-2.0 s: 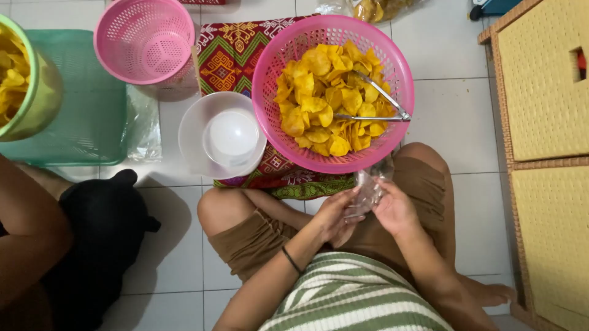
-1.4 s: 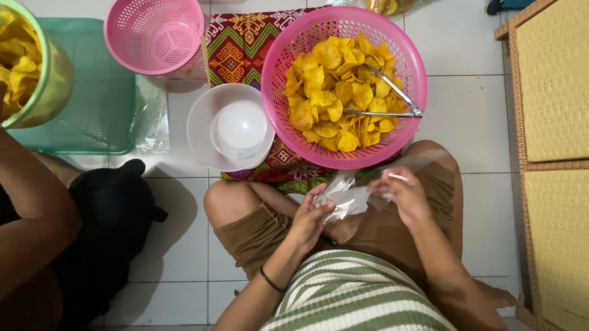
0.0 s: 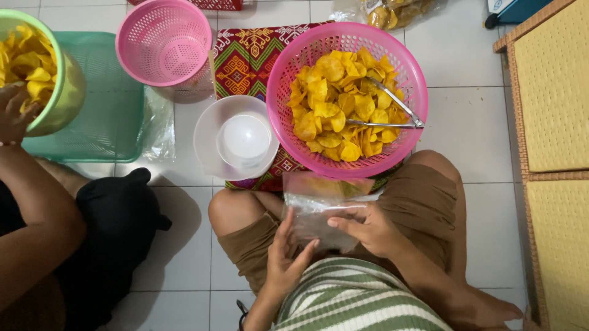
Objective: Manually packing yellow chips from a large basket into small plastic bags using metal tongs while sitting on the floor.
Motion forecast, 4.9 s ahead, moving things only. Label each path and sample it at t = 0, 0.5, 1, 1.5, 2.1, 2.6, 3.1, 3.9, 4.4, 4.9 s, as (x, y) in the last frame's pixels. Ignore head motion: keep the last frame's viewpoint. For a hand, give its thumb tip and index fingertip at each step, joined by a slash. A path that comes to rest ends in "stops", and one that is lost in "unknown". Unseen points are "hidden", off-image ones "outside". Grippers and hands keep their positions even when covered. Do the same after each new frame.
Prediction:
metal tongs: (396, 112) (396, 112) (396, 112) (396, 112) (396, 112) (396, 112) (396, 112) (396, 112) (378, 110) (351, 180)
small clear plastic bag: (313, 210) (278, 203) (275, 203) (291, 207) (331, 181) (293, 178) (300, 181) (293, 182) (278, 181) (277, 169)
small clear plastic bag: (336, 204) (508, 118) hidden hidden hidden hidden hidden hidden hidden hidden
left hand: (316, 248)/(292, 210) (281, 240)/(282, 210) (271, 239)/(280, 219) (283, 235)/(296, 222) (309, 217)/(309, 197) (301, 214)/(291, 186) (295, 208)/(296, 183) (279, 204)/(284, 189) (264, 198)/(273, 179) (266, 182)/(268, 158)
right hand: (334, 225)/(324, 216) (522, 148)/(576, 111) (408, 112)/(405, 109) (452, 126)/(436, 146) (334, 187)/(341, 181) (300, 224)/(289, 199) (330, 187)/(313, 191) (351, 139)/(358, 123) (379, 127)/(392, 125) (378, 185)/(366, 207)

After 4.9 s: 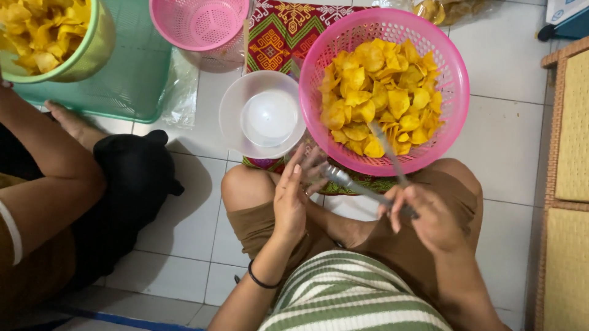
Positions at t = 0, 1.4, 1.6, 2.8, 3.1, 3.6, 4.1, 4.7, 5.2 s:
metal tongs: (382, 179) (357, 181) (352, 180) (321, 202) (322, 206) (407, 146) (403, 140) (386, 183) (359, 182)
small clear plastic bag: (308, 156) (333, 149) (333, 147) (304, 192) (297, 190) (283, 186) (291, 188) (300, 162) (304, 165)
round yellow chip: hidden hidden hidden hidden hidden hidden (365, 116) (345, 172) (319, 174)
left hand: (297, 167)/(301, 143) (327, 203)/(330, 182) (335, 221)/(324, 174) (292, 178)/(298, 153) (272, 173)/(286, 151) (265, 174)/(273, 154) (274, 172)/(282, 155) (283, 145)/(285, 122) (308, 156)/(307, 135)
right hand: (409, 189)/(392, 209) (375, 177)/(342, 190) (360, 191)/(346, 192) (335, 219)/(330, 216) (339, 232)/(329, 213) (404, 168)/(418, 149) (404, 156)/(409, 148) (408, 201)/(397, 197) (376, 199)/(370, 191)

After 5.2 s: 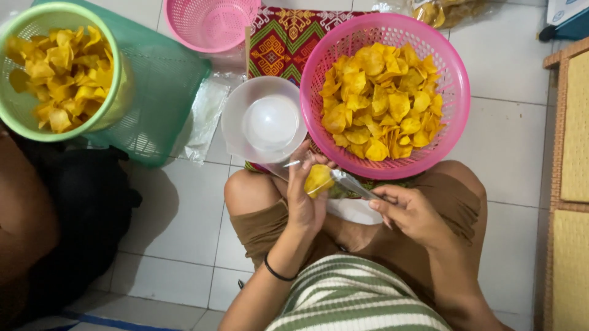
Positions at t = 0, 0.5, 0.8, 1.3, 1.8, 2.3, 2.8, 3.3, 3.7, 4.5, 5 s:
metal tongs: (357, 188) (365, 197) (357, 197) (362, 197) (364, 191) (369, 195) (365, 200) (378, 199) (375, 210) (370, 225) (382, 213)
small clear plastic bag: (302, 172) (305, 171) (309, 171) (308, 172) (315, 171) (321, 179) (326, 183) (342, 188) (351, 200) (347, 219) (351, 211)
round yellow chip: (318, 180) (309, 174) (317, 172) (308, 173) (314, 167) (317, 173) (313, 176) (327, 178) (330, 189) (317, 212) (318, 211)
left hand: (306, 162)/(305, 142) (292, 156)/(300, 138) (322, 170)/(325, 148) (315, 168)/(317, 153) (320, 174)/(326, 164) (317, 182)/(317, 170) (305, 178)/(308, 170) (317, 190)/(328, 182) (351, 239)/(332, 192) (331, 228)/(321, 185) (328, 211)/(323, 199)
right hand: (375, 204)/(369, 196) (373, 219)/(371, 192) (357, 210)/(358, 191) (365, 213)/(367, 194) (365, 220)/(368, 171) (372, 217)/(372, 172) (383, 230)/(378, 183) (392, 219)/(392, 194) (399, 221)/(398, 194) (391, 237)/(383, 214) (399, 232)/(392, 200)

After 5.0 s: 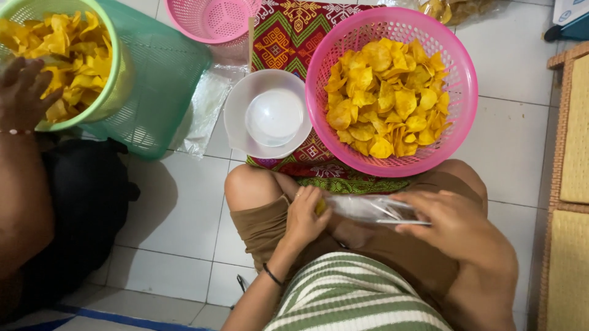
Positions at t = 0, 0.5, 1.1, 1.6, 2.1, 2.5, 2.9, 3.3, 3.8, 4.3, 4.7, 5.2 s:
metal tongs: (387, 211) (417, 135) (419, 117) (413, 120) (422, 122) (403, 169) (389, 174) (421, 127) (398, 124) (398, 121) (392, 125) (386, 128)
small clear plastic bag: (354, 208) (329, 181) (317, 175) (317, 176) (319, 175) (321, 177) (324, 178) (298, 175) (282, 76) (286, 86) stops
round yellow chip: (320, 208) (306, 197) (305, 195) (304, 196) (305, 194) (304, 194) (305, 195) (292, 198) (268, 121) (274, 127) stops
oval yellow chip: hidden hidden hidden hidden hidden (355, 152) (339, 173) (292, 190) (275, 102) (281, 103) stops
left hand: (331, 208)/(326, 195) (319, 199)/(311, 192) (317, 200)/(306, 183) (319, 199)/(308, 184) (319, 198)/(309, 184) (319, 197)/(307, 182) (319, 198)/(307, 183) (301, 199)/(293, 181) (290, 113)/(254, 99) (284, 180)/(267, 165) (290, 180)/(273, 157) (288, 176)/(277, 159)
right hand: (403, 231)/(397, 198) (422, 163)/(438, 118) (424, 132)/(429, 117) (419, 141)/(428, 108) (424, 144)/(432, 117) (430, 195)/(413, 169) (413, 198)/(396, 175) (434, 168)/(428, 135) (391, 146)/(408, 128) (387, 140)/(410, 123) (381, 144)/(404, 127) (377, 147)/(402, 127)

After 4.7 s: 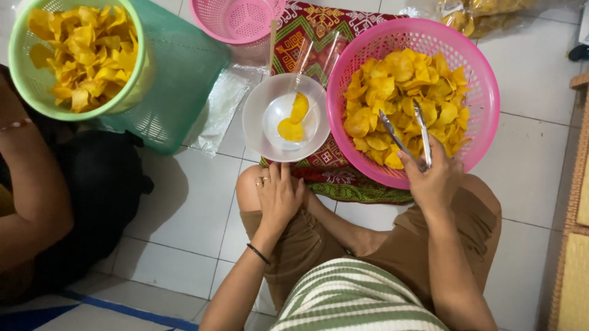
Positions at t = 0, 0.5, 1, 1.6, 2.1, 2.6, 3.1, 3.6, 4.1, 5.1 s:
metal tongs: (411, 136) (405, 139) (449, 127) (449, 139) (453, 142) (436, 156) (439, 169) (436, 176) (449, 173) (459, 162)
small clear plastic bag: (306, 92) (306, 92) (306, 92) (310, 82) (293, 93) (334, 175) (341, 174) (346, 174) (348, 177) (277, 99)
round yellow chip: (290, 131) (290, 131) (290, 131) (291, 122) (292, 133) (319, 189) (324, 191) (324, 191) (326, 195) (280, 137)
oval yellow chip: (299, 108) (299, 108) (299, 108) (302, 105) (290, 104) (334, 180) (339, 184) (338, 184) (341, 187) (285, 119)
large yellow chip: hidden hidden hidden hidden (419, 108) (391, 122) (378, 130) (389, 143) (383, 142) (273, 84)
left hand: (302, 183)/(287, 159) (301, 179)/(291, 161) (303, 183)/(290, 160) (312, 123)/(275, 96) (298, 114)/(278, 99) (337, 197)/(322, 168) (339, 201)/(326, 169) (335, 202)/(326, 169) (340, 205)/(334, 175) (295, 132)/(280, 112)
right hand: (398, 154)/(424, 138) (394, 157)/(422, 138) (428, 150)/(463, 128) (443, 156)/(462, 144) (450, 161)/(457, 147) (454, 189)/(455, 164) (450, 199)/(456, 170) (444, 203)/(446, 171) (457, 202)/(461, 172) (463, 198)/(471, 163)

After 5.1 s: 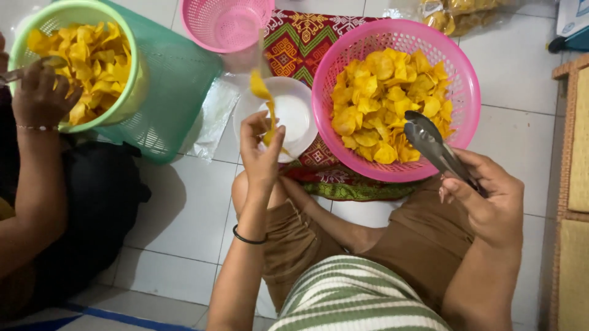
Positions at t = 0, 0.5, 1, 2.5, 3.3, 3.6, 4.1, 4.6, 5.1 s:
metal tongs: (440, 152) (420, 159) (383, 152) (452, 151) (462, 154) (453, 153) (464, 154) (469, 145) (406, 165)
small clear plastic bag: (264, 101) (267, 143) (308, 183) (309, 181) (305, 184) (306, 183) (305, 182) (318, 184) (330, 187)
large yellow chip: (260, 86) (282, 166) (309, 199) (311, 200) (308, 201) (309, 200) (306, 197) (314, 199) (321, 202)
curled yellow chip: hidden hidden hidden hidden hidden hidden (435, 129) (418, 116) (350, 151)
left hand: (283, 132)/(268, 113) (304, 175)/(280, 151) (327, 216)/(306, 180) (324, 215)/(311, 190) (321, 215)/(308, 192) (322, 215)/(309, 192) (320, 211)/(303, 188) (325, 214)/(314, 194) (330, 218)/(323, 195)
right hand: (446, 186)/(451, 152) (424, 181)/(436, 152) (394, 167)/(395, 148) (447, 172)/(481, 157) (455, 173)/(490, 160) (456, 169)/(469, 167) (462, 168)/(474, 171) (477, 165)/(481, 146) (420, 184)/(419, 159)

